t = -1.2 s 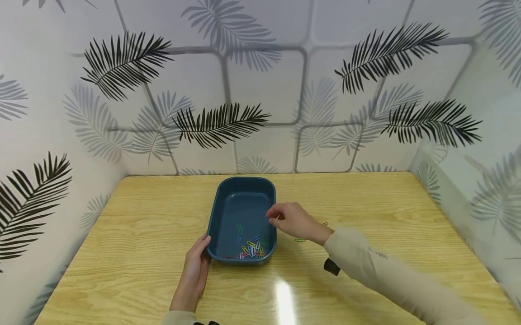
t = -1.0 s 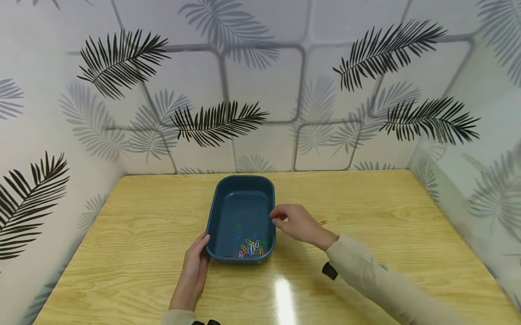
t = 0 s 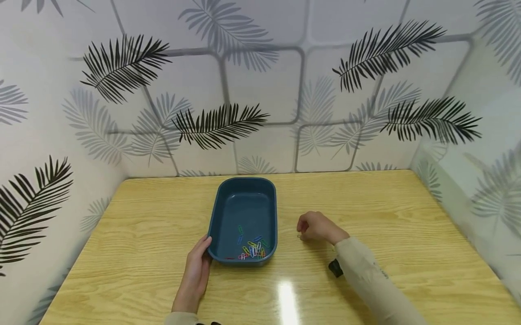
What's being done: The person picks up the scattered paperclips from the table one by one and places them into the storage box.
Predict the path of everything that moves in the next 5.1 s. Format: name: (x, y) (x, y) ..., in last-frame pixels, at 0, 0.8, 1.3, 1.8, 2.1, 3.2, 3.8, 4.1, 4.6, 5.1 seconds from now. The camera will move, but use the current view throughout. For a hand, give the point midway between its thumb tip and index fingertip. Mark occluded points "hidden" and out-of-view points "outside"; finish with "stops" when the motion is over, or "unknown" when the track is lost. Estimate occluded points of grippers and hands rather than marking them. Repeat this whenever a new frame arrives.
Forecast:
green paperclip: (300, 237) (299, 225) (299, 218) (280, 207) (263, 213) (247, 222) (247, 236) stops
right hand: (298, 229) (300, 219) (298, 212) (281, 204) (265, 208) (251, 217) (263, 205) (286, 189) (321, 198) (321, 215)

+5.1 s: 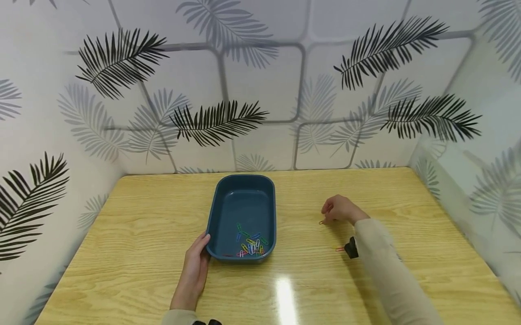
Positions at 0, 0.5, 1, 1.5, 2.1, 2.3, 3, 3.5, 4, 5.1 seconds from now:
dark red paperclip: (322, 221) (322, 219) (324, 218) (324, 217) (308, 215) (300, 215) (254, 227) (250, 242) hidden hidden
right hand: (320, 213) (319, 215) (322, 213) (321, 213) (306, 212) (298, 212) (258, 223) (254, 235) (255, 231) (331, 227)

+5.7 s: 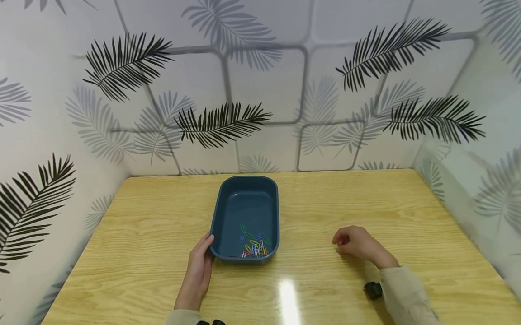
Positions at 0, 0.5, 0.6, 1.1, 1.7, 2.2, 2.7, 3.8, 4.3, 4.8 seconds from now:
yellow paperclip: (336, 246) (336, 245) (337, 242) (332, 227) (290, 231) (278, 229) (270, 229) (258, 226) (254, 234) hidden
right hand: (329, 240) (330, 237) (333, 235) (326, 220) (288, 222) (278, 224) (269, 221) (259, 221) (257, 227) (269, 226)

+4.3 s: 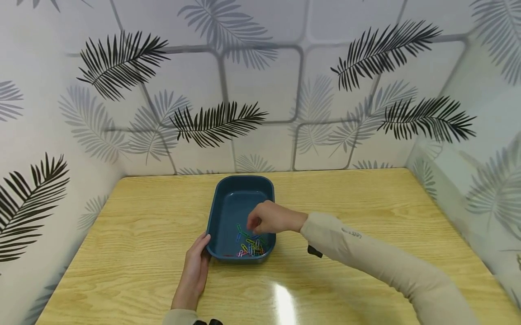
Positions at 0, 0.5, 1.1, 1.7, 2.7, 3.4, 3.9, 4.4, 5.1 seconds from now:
pinkish red paperclip: (336, 254) (336, 254) (336, 254) (335, 255) (330, 248) (318, 238) (314, 230) (297, 218) (266, 218)
right hand: (254, 226) (265, 225) (319, 233) (330, 248) (326, 242) (315, 232) (312, 227) (296, 215) (267, 215)

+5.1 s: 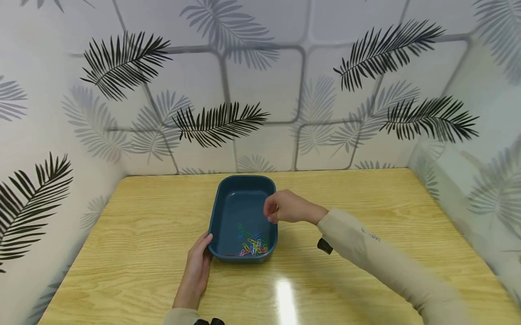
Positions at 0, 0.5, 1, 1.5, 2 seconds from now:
pinkish red paperclip: (268, 218) (256, 222) (249, 222) (238, 242) (238, 242)
right hand: (269, 215) (260, 219) (254, 218) (262, 217) (296, 219)

